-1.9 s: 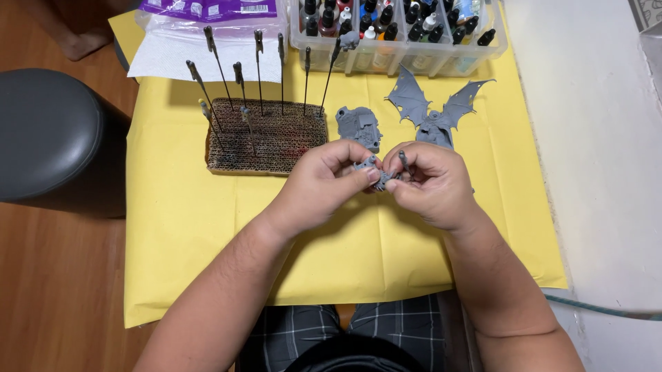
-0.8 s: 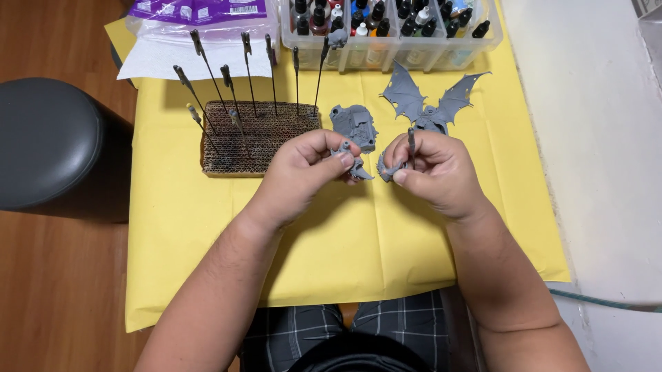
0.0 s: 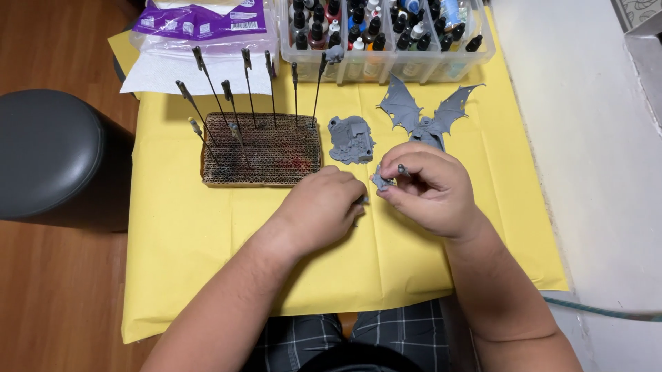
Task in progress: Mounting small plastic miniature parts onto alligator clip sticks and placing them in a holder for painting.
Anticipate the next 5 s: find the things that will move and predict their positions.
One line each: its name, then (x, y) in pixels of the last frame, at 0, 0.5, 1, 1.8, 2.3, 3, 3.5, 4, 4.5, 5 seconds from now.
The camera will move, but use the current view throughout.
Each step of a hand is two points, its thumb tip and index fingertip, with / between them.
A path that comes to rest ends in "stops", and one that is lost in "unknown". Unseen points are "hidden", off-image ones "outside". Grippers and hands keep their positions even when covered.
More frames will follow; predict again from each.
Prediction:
gray curved scaly miniature part: (381, 179) (377, 182) (372, 186) (369, 188) (376, 178) (378, 187) (379, 180) (380, 181) (382, 177) (388, 175)
alligator clip stick: (405, 174) (391, 182) (390, 186) (386, 188) (391, 177) (391, 173) (399, 165) (399, 172) (409, 169) (419, 160)
left hand: (362, 209)/(357, 201) (361, 177)/(365, 172) (343, 160)/(353, 169) (355, 175)/(353, 180) (357, 175)/(358, 179) (365, 186)/(368, 188) (359, 180)/(355, 184) (333, 162)/(336, 173) (341, 170)/(338, 169) (336, 172)/(339, 164)
right hand: (379, 190)/(385, 176) (374, 179)/(374, 173) (373, 181)/(371, 179) (373, 183)/(370, 182) (379, 183)/(380, 177) (375, 193)/(377, 182) (381, 179)/(381, 170) (386, 176)/(381, 172) (379, 185)/(386, 167) (386, 175)/(393, 158)

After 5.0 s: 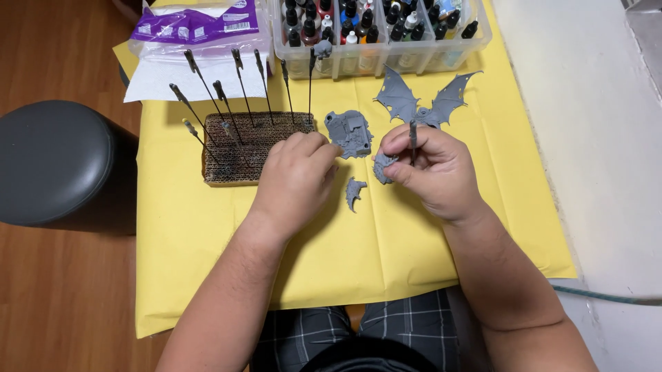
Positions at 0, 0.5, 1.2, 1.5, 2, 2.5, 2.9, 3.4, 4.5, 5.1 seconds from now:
gray curved scaly miniature part: (383, 167) (369, 172) (365, 177) (361, 179) (364, 179) (368, 180) (371, 190) (371, 185) (365, 179) (358, 177)
alligator clip stick: (413, 151) (388, 165) (380, 176) (377, 179) (384, 171) (388, 165) (391, 172) (387, 167) (381, 175) (372, 176)
left hand: (332, 167)/(335, 159) (355, 171)/(357, 166) (337, 155)/(344, 166) (347, 168)/(351, 176) (345, 166)/(348, 173) (351, 173)/(352, 176) (355, 174)/(352, 180) (356, 177)/(353, 184) (334, 152)/(337, 167) (354, 171)/(349, 167)
right hand: (381, 167)/(388, 149) (367, 175)/(370, 166) (370, 177)/(368, 174) (365, 171)/(361, 170) (363, 179)/(365, 174) (366, 181)/(370, 172) (371, 192)/(372, 183) (371, 189)/(372, 179) (373, 178)/(372, 176) (367, 172)/(368, 172)

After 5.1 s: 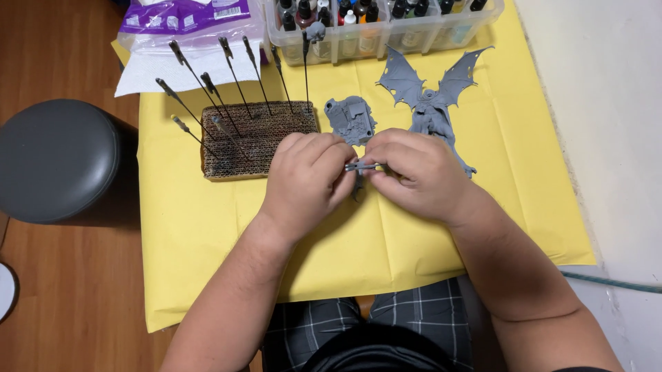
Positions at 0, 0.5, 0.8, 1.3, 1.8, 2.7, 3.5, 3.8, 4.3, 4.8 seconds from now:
gray spiky dragon head part: (358, 186) (358, 186) (358, 186) (358, 186) (358, 186) (376, 179) (357, 160) (353, 154) (358, 157) (359, 156)
gray curved scaly miniature part: (361, 166) (371, 159) (383, 154) (372, 158) (386, 148) (385, 157) stops
tiny gray miniature claw part: hidden hidden hidden (363, 150) (356, 153) hidden (338, 179) stops
alligator clip stick: (373, 166) (385, 156) (408, 141) (381, 157) (389, 137) (459, 105) (390, 154) (403, 142) (384, 139) (398, 136)
left hand: (354, 162)/(349, 158) (340, 151)/(336, 155) (327, 153)/(336, 150) (358, 158)/(363, 155) (345, 155)/(346, 151) (373, 183)/(367, 169) (372, 168)/(362, 137) (364, 162)/(353, 135) (372, 162)/(356, 147) (370, 169)/(353, 144)
right hand: (368, 162)/(369, 162) (379, 162)/(376, 158) (384, 160)/(386, 146) (373, 164)/(368, 154) (382, 151)/(383, 135) (454, 104)/(423, 105) (383, 151)/(372, 154) (394, 137)/(379, 144) (382, 142)/(371, 152) (390, 135)/(375, 149)

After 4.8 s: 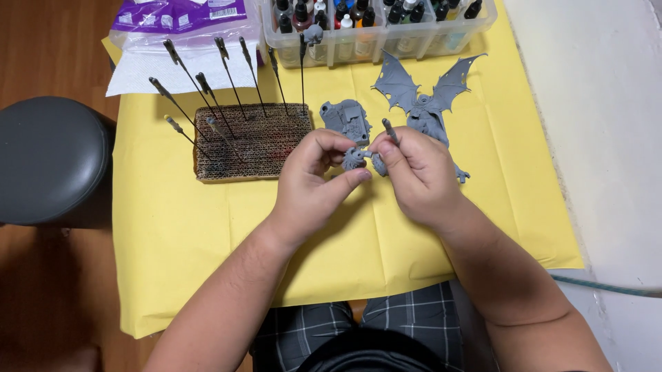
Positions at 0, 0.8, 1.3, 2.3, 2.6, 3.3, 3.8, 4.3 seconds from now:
gray spiky dragon head part: (355, 159) (346, 153) (342, 144) (339, 146) (334, 141) (348, 154) (337, 137) (338, 141)
alligator clip stick: (394, 139) (422, 128) (482, 147) (400, 147) (386, 157) (391, 153) (379, 150) (367, 159)
left hand: (365, 172)/(349, 147) (342, 146)/(351, 133) (335, 137)/(349, 129) (351, 156)/(342, 129) (343, 149)/(339, 122) (359, 167)/(352, 139) (333, 146)/(338, 125) (336, 150)/(331, 129)
right hand: (386, 138)/(371, 152) (414, 134)/(386, 146) (511, 143)/(468, 141) (406, 148)/(379, 152) (383, 164)/(373, 153) (376, 151)/(370, 148) (383, 153)/(365, 153) (369, 159)/(362, 160)

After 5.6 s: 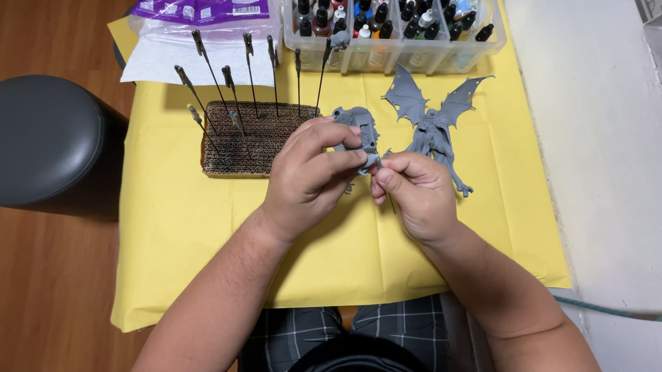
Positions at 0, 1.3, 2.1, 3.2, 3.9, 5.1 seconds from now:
gray spiky dragon head part: (367, 160) (358, 163) (359, 162) (428, 120) (392, 93) (353, 110)
alligator clip stick: (385, 183) (378, 189) (376, 193) (385, 171) (343, 104) (327, 118)
left hand: (362, 160)/(367, 157) (353, 165)/(365, 157) (352, 163)/(370, 149) (355, 162)/(359, 173) (382, 276)/(379, 285) (295, 187)/(323, 224)
right hand: (382, 170)/(377, 172) (366, 184)/(368, 183) (363, 189)/(367, 184) (387, 158)/(390, 154) (337, 103)/(342, 102) (325, 114)/(331, 119)

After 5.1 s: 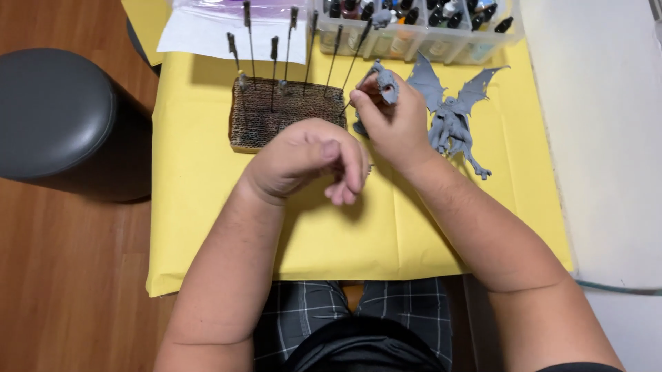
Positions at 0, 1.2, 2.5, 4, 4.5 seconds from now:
tiny gray miniature claw part: (369, 167) (369, 167) (369, 167) (386, 158) (392, 168)
alligator clip stick: (283, 100) hidden (276, 100) (451, 191) (440, 195)
left hand: (344, 145)/(363, 185) (364, 140)/(371, 136) (285, 116)/(284, 117) (385, 161)/(391, 162) (393, 168)/(400, 170)
right hand: (357, 88)/(363, 93) (449, 160)/(450, 163) (459, 334)/(443, 310) (435, 189)/(437, 181) (429, 188)/(430, 194)

